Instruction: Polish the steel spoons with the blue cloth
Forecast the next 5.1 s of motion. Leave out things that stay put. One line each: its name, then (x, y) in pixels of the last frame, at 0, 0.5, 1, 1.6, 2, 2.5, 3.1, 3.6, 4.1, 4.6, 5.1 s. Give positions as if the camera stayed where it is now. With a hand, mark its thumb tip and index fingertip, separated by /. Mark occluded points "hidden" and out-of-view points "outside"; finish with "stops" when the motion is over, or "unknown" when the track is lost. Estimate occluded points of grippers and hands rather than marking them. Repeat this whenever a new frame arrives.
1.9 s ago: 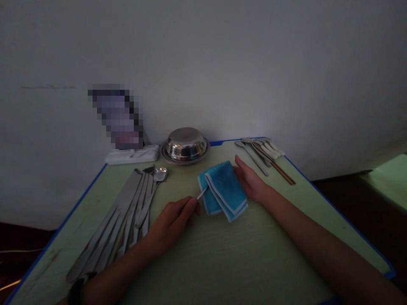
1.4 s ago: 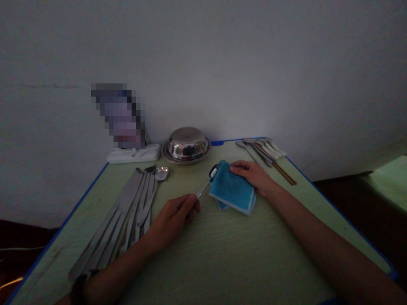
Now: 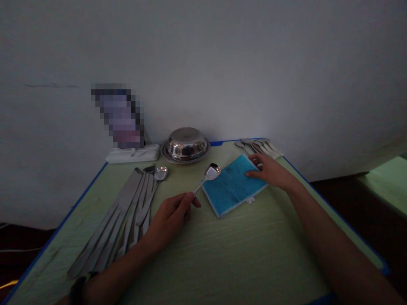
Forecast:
steel spoon: (200, 186) (205, 193) (199, 196) (201, 201) (199, 199) (198, 199) (201, 198) (202, 199) (199, 198) (196, 196) (207, 210)
blue cloth: (233, 185) (234, 176) (223, 188) (214, 188) (215, 190) (211, 186) (211, 180) (214, 186) (215, 183) (211, 181) (207, 186)
left hand: (194, 194)/(199, 208) (199, 197)/(198, 217) (198, 201)/(201, 197) (202, 206)/(201, 197) (199, 204)/(202, 195) (199, 204)/(201, 195) (202, 206)/(201, 196) (201, 207)/(201, 196) (197, 206)/(199, 203) (196, 199)/(201, 199) (207, 217)/(206, 224)
right hand: (246, 173)/(247, 161) (247, 159)/(248, 155) (224, 186)/(222, 180) (216, 191)/(211, 189) (216, 192)/(212, 190) (215, 192)/(208, 188) (214, 190)/(210, 180) (215, 193)/(210, 189) (215, 180)/(220, 177) (216, 180)/(212, 177) (216, 180)/(209, 182)

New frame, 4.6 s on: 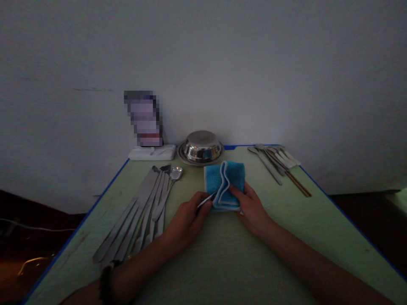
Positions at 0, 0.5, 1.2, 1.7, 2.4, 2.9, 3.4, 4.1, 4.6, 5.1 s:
steel spoon: (209, 197) (219, 212) (227, 211) (250, 145) (212, 203) (212, 205) (215, 203) (191, 92) (204, 120) (216, 143)
blue cloth: (225, 185) (221, 189) (229, 181) (241, 176) (236, 221) (235, 218) (240, 221) (215, 143) (205, 153) (227, 96)
left hand: (210, 201)/(214, 201) (220, 220)/(217, 227) (224, 233)/(220, 241) (211, 208)/(208, 220) (213, 208)/(211, 219) (213, 208)/(212, 216) (213, 208)/(211, 217) (179, 89)/(190, 86) (193, 111)/(201, 114) (188, 139)/(198, 151)
right hand: (230, 183)/(226, 180) (230, 184)/(222, 185) (239, 177)/(234, 177) (244, 173)/(243, 180) (227, 214)/(233, 211) (231, 208)/(235, 207) (235, 212)/(240, 211) (216, 125)/(211, 136) (207, 136)/(204, 141) (244, 87)/(241, 89)

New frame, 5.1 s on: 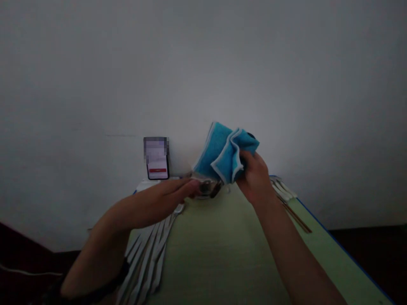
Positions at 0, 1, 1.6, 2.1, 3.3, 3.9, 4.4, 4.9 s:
steel spoon: (218, 187) (200, 193) (195, 188) (201, 187) (207, 185) (204, 190) (203, 191) (201, 192)
blue cloth: (226, 153) (222, 170) (225, 195) (224, 203) (233, 194) (229, 203) (222, 207) (227, 205)
left hand: (198, 186)/(204, 192) (202, 201)/(196, 215) (185, 194)/(182, 202) (192, 191)/(192, 196) (201, 183)/(197, 200) (202, 193)/(196, 203) (208, 198)/(201, 209) (198, 193)/(197, 202)
right hand: (237, 149)/(235, 148) (224, 164)/(224, 154) (221, 195)/(214, 186) (218, 197)/(211, 195) (226, 190)/(225, 189) (221, 201)/(221, 201) (214, 208)/(210, 204) (219, 204)/(214, 203)

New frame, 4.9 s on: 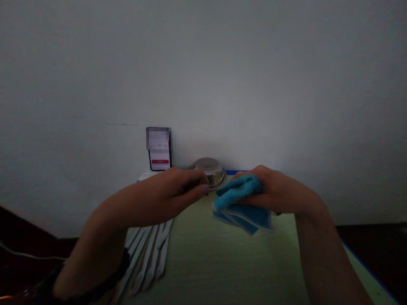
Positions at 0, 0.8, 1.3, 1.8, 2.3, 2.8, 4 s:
steel spoon: (213, 189) (212, 185) (212, 183) (218, 176) (219, 179) hidden (208, 184)
blue cloth: (242, 204) (238, 204) (252, 190) (246, 188) (241, 189) (242, 205) (241, 193)
right hand: (233, 203)/(226, 201) (231, 201)/(226, 199) (241, 183)/(235, 180) (234, 175)/(232, 174) (239, 167)/(229, 167) (224, 199)/(226, 196) (233, 185)/(231, 184)

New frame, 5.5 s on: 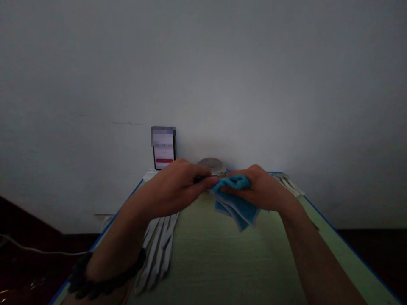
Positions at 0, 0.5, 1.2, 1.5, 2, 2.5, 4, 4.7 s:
steel spoon: hidden (214, 181) (215, 176) (216, 174) (217, 162) hidden (210, 174) (217, 176)
blue cloth: (236, 200) (242, 198) (246, 200) (243, 189) (237, 168) (239, 193) (255, 179) (254, 185)
left hand: (218, 181)/(204, 194) (210, 183)/(204, 192) (213, 184)/(205, 191) (211, 177)/(203, 186) (213, 164)/(208, 175) (210, 176)/(201, 186) (196, 177)/(193, 187) (203, 182)/(203, 182)
right hand: (225, 191)/(229, 194) (231, 186)/(230, 186) (232, 189)/(238, 192) (231, 171)/(240, 182) (242, 154)/(238, 160) (224, 181)/(223, 175) (253, 167)/(255, 176) (259, 163)/(248, 171)

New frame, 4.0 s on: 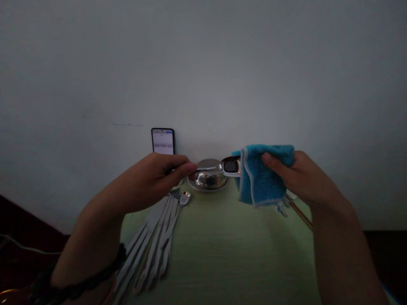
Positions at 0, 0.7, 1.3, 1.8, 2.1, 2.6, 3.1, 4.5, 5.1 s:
steel spoon: (211, 168) (219, 170) (217, 180) (214, 190) (220, 186) (222, 183) hidden hidden (228, 181)
blue cloth: (262, 174) (261, 180) (244, 195) (251, 205) (254, 200) (254, 198) (252, 197) (250, 206) (268, 195)
left hand: (196, 170)/(192, 182) (204, 176)/(204, 177) (215, 188)/(218, 191) (212, 194)/(210, 197) (210, 190)/(210, 191) (216, 192)/(216, 197) (220, 188)/(216, 197) (221, 190)/(213, 206) (206, 182)/(203, 192)
right hand: (261, 160)/(261, 171) (267, 155)/(254, 165) (233, 184)/(235, 184) (241, 198)/(230, 189) (251, 200)/(235, 183) (242, 193)/(241, 193) (234, 188)/(236, 190) (237, 201)/(231, 199) (256, 187)/(255, 190)

